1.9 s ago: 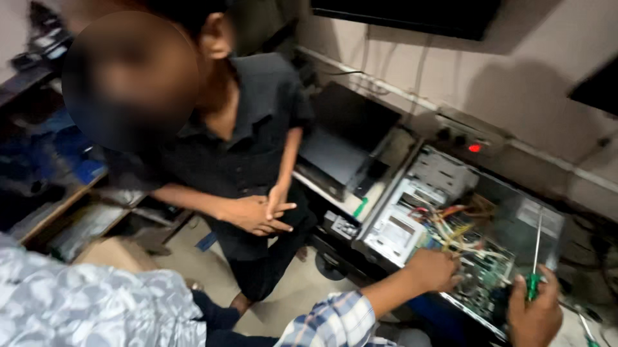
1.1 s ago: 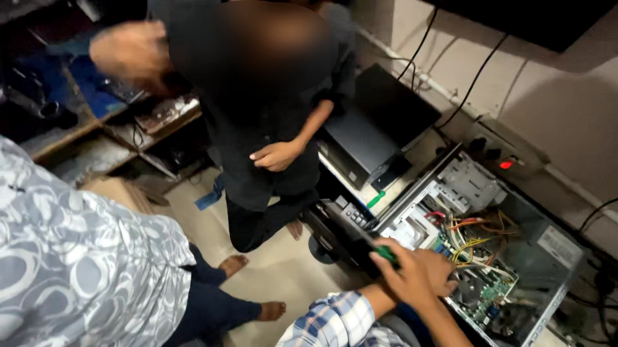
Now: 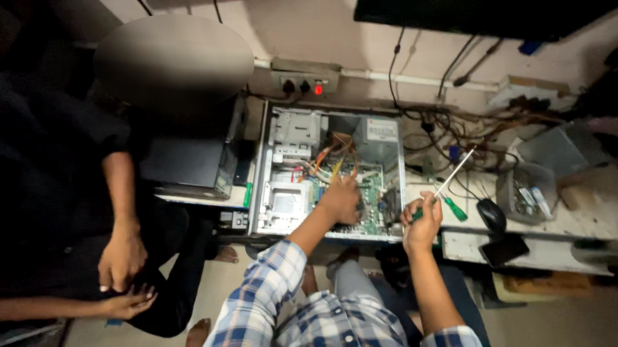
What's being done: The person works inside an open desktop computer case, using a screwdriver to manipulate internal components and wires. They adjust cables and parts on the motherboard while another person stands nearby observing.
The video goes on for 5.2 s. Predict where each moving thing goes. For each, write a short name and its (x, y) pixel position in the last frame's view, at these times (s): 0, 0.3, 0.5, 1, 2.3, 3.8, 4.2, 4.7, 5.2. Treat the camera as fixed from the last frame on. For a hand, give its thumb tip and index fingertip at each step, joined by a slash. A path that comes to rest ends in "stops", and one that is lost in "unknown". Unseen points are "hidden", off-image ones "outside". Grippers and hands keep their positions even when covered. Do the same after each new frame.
open desktop computer case: (328, 173) (328, 173) (328, 173) (328, 173) (332, 166) (340, 159) (338, 158) (338, 161) (335, 168)
long green-handled screwdriver: (441, 188) (440, 186) (440, 186) (436, 184) (392, 191) (378, 173) (314, 193) (275, 188) (271, 186)
left hand: (357, 217)/(353, 195) (356, 222)/(353, 190) (354, 223)/(350, 189) (354, 223)/(351, 185) (292, 174)/(297, 163) (289, 185)/(288, 175) (286, 189)/(288, 180) (280, 184)/(281, 198) (333, 195)/(341, 179)
right hand: (432, 194)/(422, 194) (434, 192)/(423, 192) (433, 193)/(423, 192) (423, 194)/(417, 194) (384, 195)/(387, 192) (390, 191)/(388, 188) (314, 201)/(314, 189) (328, 197)/(330, 192) (389, 193)/(410, 166)

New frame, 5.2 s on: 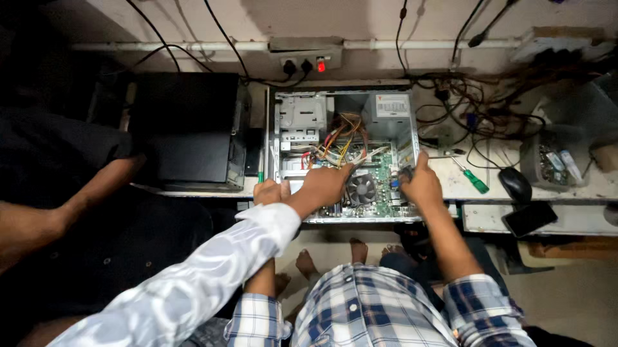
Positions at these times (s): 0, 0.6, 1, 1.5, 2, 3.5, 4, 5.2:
long green-handled screwdriver: (278, 179) (275, 177) (290, 212) (286, 210) (289, 207) (290, 193) (279, 182) (329, 191)
bundle of internal computer cables: (344, 147) (344, 147) (346, 150) (347, 145) (345, 147) (340, 147) (348, 158) (343, 164)
left hand: (342, 183)/(349, 166) (357, 183)/(349, 168) (314, 198)/(307, 195) (289, 185)/(285, 197) (290, 184)/(285, 198) (292, 178)/(288, 193) (276, 159)/(276, 182) (332, 178)/(338, 193)
right hand: (401, 176)/(422, 146) (396, 174)/(409, 156) (366, 176)/(353, 159) (366, 158)/(356, 153) (362, 148)/(350, 144) (330, 139)/(322, 143) (360, 180)/(361, 170) (367, 174)/(358, 174)

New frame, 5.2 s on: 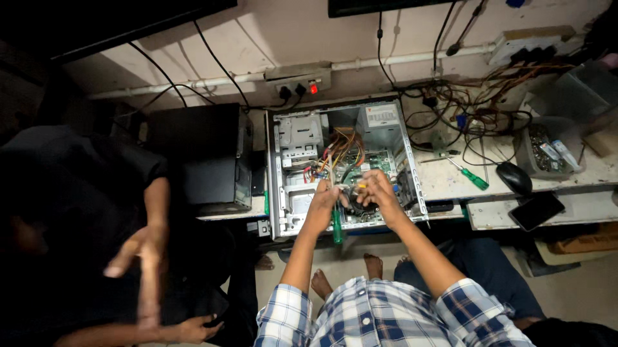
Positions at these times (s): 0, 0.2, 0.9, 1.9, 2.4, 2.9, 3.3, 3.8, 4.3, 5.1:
open desktop computer case: (343, 169) (343, 169) (343, 169) (343, 169) (343, 169) (343, 169) (343, 169) (344, 157) (358, 153) (357, 149)
long green-handled screwdriver: (334, 202) (331, 196) (465, 182) (306, 200) (190, 328) (428, 170) (456, 192) (454, 172) (453, 170) (447, 172)
bundle of internal computer cables: (345, 175) (335, 172) (328, 165) (329, 162) (329, 160) (329, 167) (315, 175) (329, 162) stops
left hand: (336, 189)/(344, 204) (330, 187)/(343, 197) (326, 185)/(315, 171) (331, 190)/(327, 184) (338, 196)/(335, 198) (329, 192)/(320, 177) (324, 197)/(311, 182) (408, 183)/(392, 166) (406, 184)/(393, 168) (395, 181)/(386, 169)
right hand: (369, 184)/(361, 184) (336, 227)/(342, 219) (439, 202)/(450, 211) (310, 202)/(315, 196) (216, 312)/(217, 299) (437, 197)/(431, 200) (468, 207)/(472, 198) (465, 182)/(465, 172) (464, 177)/(462, 167) (462, 175)/(458, 171)

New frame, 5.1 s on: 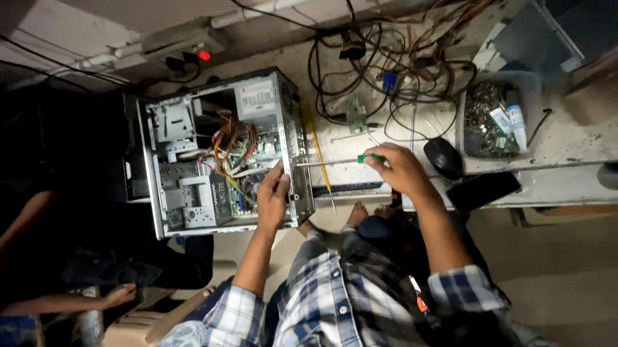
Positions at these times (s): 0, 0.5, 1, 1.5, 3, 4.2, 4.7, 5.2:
open desktop computer case: (224, 156) (229, 157) (215, 163) (197, 172) (195, 169) (224, 153) (209, 163) (207, 165)
long green-handled screwdriver: (344, 161) (349, 155) (354, 140) hidden (329, 152) stops
long yellow screwdriver: (317, 149) (317, 149) (317, 149) (324, 167) (400, 151) (381, 152) (399, 130) (401, 126)
left hand: (287, 176)/(283, 160) (291, 176)/(287, 161) (289, 173)/(289, 156) (273, 179)/(269, 164) (267, 197)/(262, 180) (296, 180)/(279, 156) stops
right hand: (366, 161)/(366, 154) (365, 158)/(365, 147) (363, 155)/(365, 141) (321, 165)/(319, 150) (391, 149)/(400, 141) (370, 153)/(376, 148) (407, 146)/(412, 138) (387, 161)/(396, 149)

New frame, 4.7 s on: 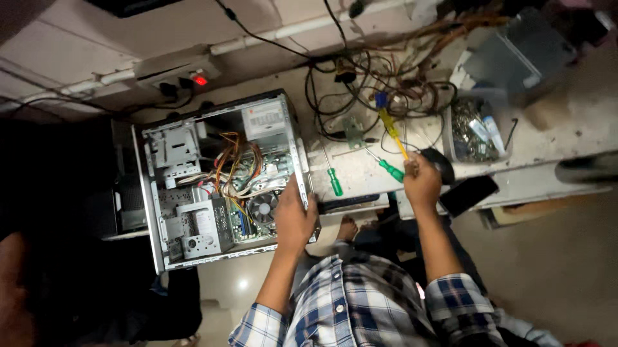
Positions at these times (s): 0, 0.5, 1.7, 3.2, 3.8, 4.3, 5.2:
open desktop computer case: (227, 181) (226, 184) (228, 183) (239, 174) stops
green-handled screwdriver: (384, 165) (385, 166) (359, 162) (346, 174) (281, 346) (359, 176) (350, 178)
right hand: (407, 161)/(411, 154) (388, 177)/(396, 166) (369, 166)/(367, 158) (366, 163)/(363, 169) (319, 282)/(305, 274) (364, 182)/(361, 180) (357, 182)/(358, 180)

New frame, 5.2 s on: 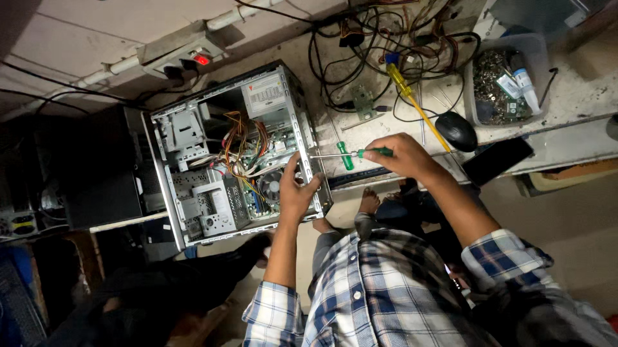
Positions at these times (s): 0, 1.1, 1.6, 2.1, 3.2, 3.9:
green-handled screwdriver: (359, 153) (362, 149) (369, 145) (367, 146) (372, 141) (373, 144)
left hand: (321, 176)/(305, 152) (328, 173)/(306, 144) stops
right hand: (365, 158)/(367, 154) (368, 150)/(368, 153) (375, 141)/(374, 154) (371, 141)/(369, 141) (377, 146)/(376, 139) (375, 137)/(379, 150)

